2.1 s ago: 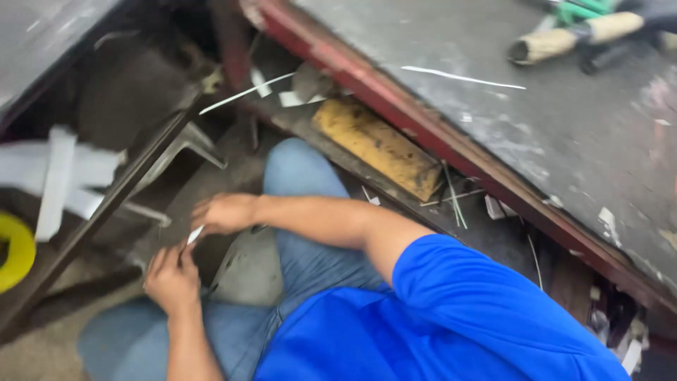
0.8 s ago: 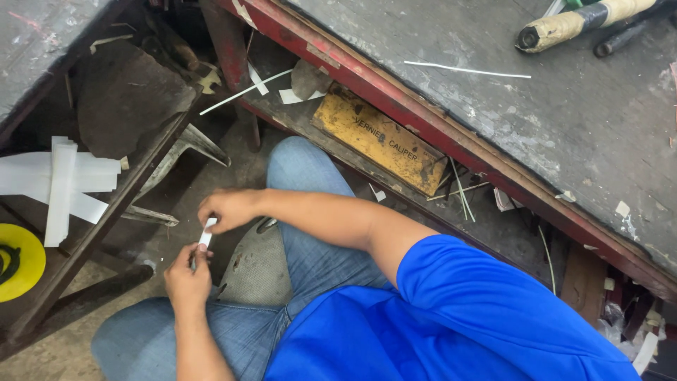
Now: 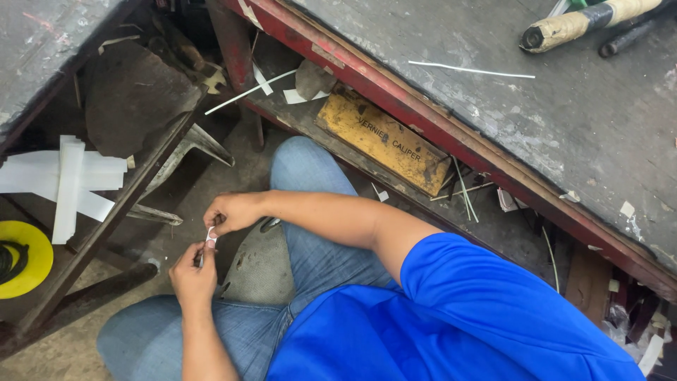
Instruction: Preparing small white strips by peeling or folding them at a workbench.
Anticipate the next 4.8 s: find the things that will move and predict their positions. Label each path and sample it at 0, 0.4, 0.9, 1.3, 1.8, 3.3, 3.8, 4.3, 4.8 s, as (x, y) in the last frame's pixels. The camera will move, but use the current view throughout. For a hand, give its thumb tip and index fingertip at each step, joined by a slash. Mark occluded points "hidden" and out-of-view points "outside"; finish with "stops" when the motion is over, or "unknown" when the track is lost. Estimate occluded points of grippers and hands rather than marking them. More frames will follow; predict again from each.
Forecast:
white paper strip: (210, 239) (204, 221) (202, 207) (208, 225) (200, 231) (213, 232) (208, 228) (211, 228) (204, 232)
left hand: (209, 241)/(209, 244) (199, 244)/(203, 248) (198, 247)/(205, 250) (187, 246)/(185, 242) (205, 240)/(208, 242) (217, 240)/(218, 242) (210, 239)/(212, 238) (213, 240)/(216, 241) (207, 241)/(211, 243)
right hand: (210, 237)/(212, 234) (205, 203)/(210, 199) (209, 166)/(211, 164) (204, 195)/(207, 190) (198, 219)/(202, 209) (199, 219)/(207, 217) (201, 220)/(208, 215) (202, 193)/(207, 192) (198, 217)/(210, 218)

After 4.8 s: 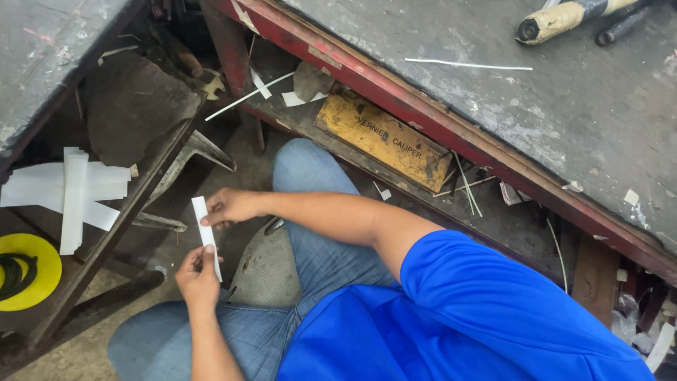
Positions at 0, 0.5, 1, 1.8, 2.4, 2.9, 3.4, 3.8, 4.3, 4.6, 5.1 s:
white paper strip: (206, 237) (209, 211) (209, 236) outside hidden hidden hidden hidden hidden hidden hidden
white paper strip: hidden hidden hidden hidden hidden hidden (74, 182) (77, 181) (71, 212) (202, 221) (214, 251)
left hand: (210, 247)/(214, 248) (210, 245)/(217, 247) (194, 249)/(193, 245) outside outside (87, 225)/(68, 218) (85, 214)/(66, 212) (73, 216)/(66, 211) (103, 223)/(96, 220) (225, 234)/(214, 235) (213, 249)/(206, 245)
right hand: (199, 222)/(211, 223) (204, 190)/(210, 195) (201, 221)/(207, 222) (210, 228)/(213, 227) (212, 230)/(215, 231) (214, 231)/(216, 230) (212, 231)/(217, 232) (212, 232)/(217, 232) (209, 225)/(209, 224) (201, 219)/(196, 218) (224, 251)/(224, 249)

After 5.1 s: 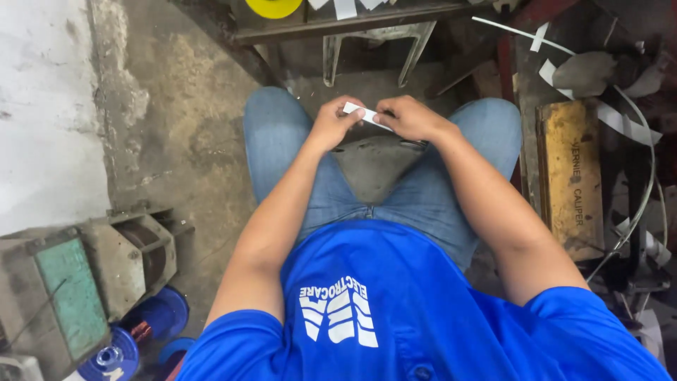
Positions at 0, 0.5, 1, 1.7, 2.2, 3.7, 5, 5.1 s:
white paper strip: (367, 115) (367, 113) (358, 122) (358, 127) (355, 130) (366, 152) (421, 128) (413, 127)
left hand: (364, 114)/(362, 107) (353, 111)/(348, 106) (344, 118)/(340, 107) (354, 125)/(353, 105) (356, 127)/(358, 122) (364, 154)/(368, 152) (402, 122)/(393, 129) (407, 121)/(393, 125)
right hand: (379, 120)/(378, 120) (378, 123)/(380, 110) (366, 132)/(369, 116) (368, 133)/(369, 129) (370, 138)/(376, 137) (375, 155)/(380, 157) (401, 132)/(403, 131) (406, 124)/(412, 128)

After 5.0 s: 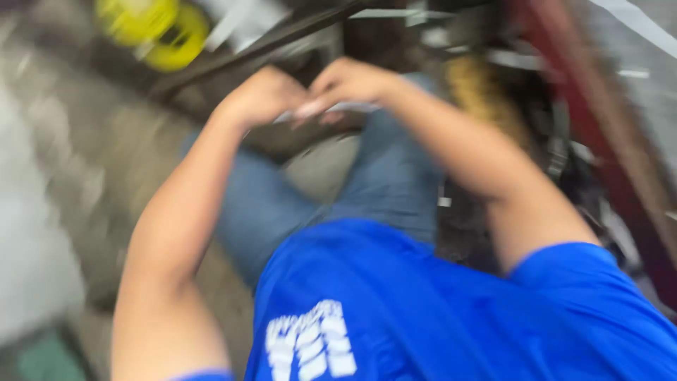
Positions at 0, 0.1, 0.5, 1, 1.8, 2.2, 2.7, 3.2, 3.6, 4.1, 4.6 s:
white paper strip: (326, 109) (319, 111) (325, 109) (352, 119) (309, 168) (312, 175) (317, 145) (308, 149) (308, 151) (310, 158) (319, 157)
left hand: (308, 111)/(304, 119) (312, 108)/(302, 116) (313, 112)/(309, 113) (242, 139)/(242, 142) (286, 177)/(289, 177) (278, 186)/(281, 185) (278, 160)/(274, 153) (298, 154)/(298, 149) (296, 146)/(295, 147) (299, 157)/(299, 162) (313, 164)/(310, 152)
right hand: (306, 117)/(311, 117) (309, 110)/(318, 113) (313, 112)/(317, 111) (349, 117)/(358, 121) (329, 168)/(338, 172) (345, 168)/(358, 177) (356, 121)/(357, 119) (315, 152)/(312, 143) (316, 149)/(318, 148) (320, 154)/(320, 152) (323, 158)/(321, 150)

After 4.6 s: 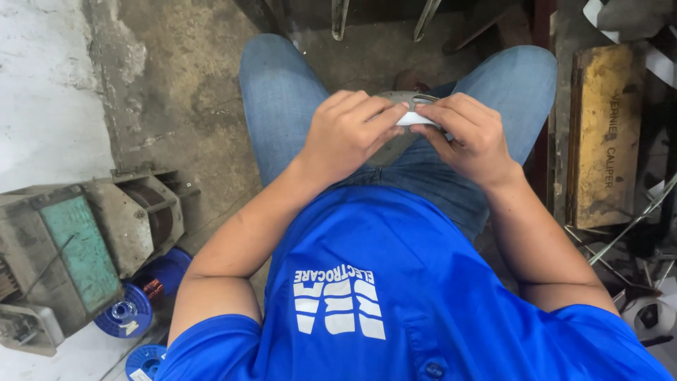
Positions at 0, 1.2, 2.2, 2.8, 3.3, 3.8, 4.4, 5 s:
white paper strip: (410, 119) (387, 113) (383, 102) (399, 80) hidden hidden hidden hidden
left hand: (403, 126)/(403, 110) (417, 120)/(419, 109) (410, 102)/(404, 103) (399, 74)/(404, 73) unknown
right hand: (413, 121)/(416, 111) (422, 116)/(424, 110) (434, 102)/(435, 98) (426, 77)/(429, 63) (432, 50)/(430, 38) (419, 40)/(417, 34) (414, 40)/(411, 38) (412, 41)/(410, 40)

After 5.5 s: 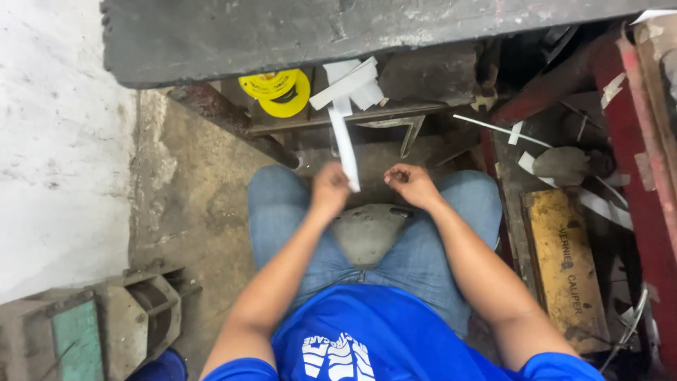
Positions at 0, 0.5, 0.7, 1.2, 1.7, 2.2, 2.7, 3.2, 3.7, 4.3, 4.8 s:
white paper strip: (344, 149) (373, 197) (364, 199) (367, 207) (365, 205) (357, 203) (370, 225) (368, 225) (368, 224) (365, 225) (355, 219)
left hand: (349, 179)/(349, 172) (386, 211)/(382, 209) (373, 201)/(368, 194) (357, 197)/(355, 190) (360, 198)/(357, 187) (357, 197)/(358, 191) (368, 224)/(370, 218) (364, 224)/(367, 221) (366, 226)/(367, 222) (361, 222)/(364, 222) (340, 217)/(341, 217)
right hand: (386, 180)/(386, 176) (376, 198)/(371, 194) (377, 204)/(375, 201) (381, 213)/(378, 204) (366, 217)/(366, 206) (367, 214)/(366, 208) (374, 226)/(375, 226) stops

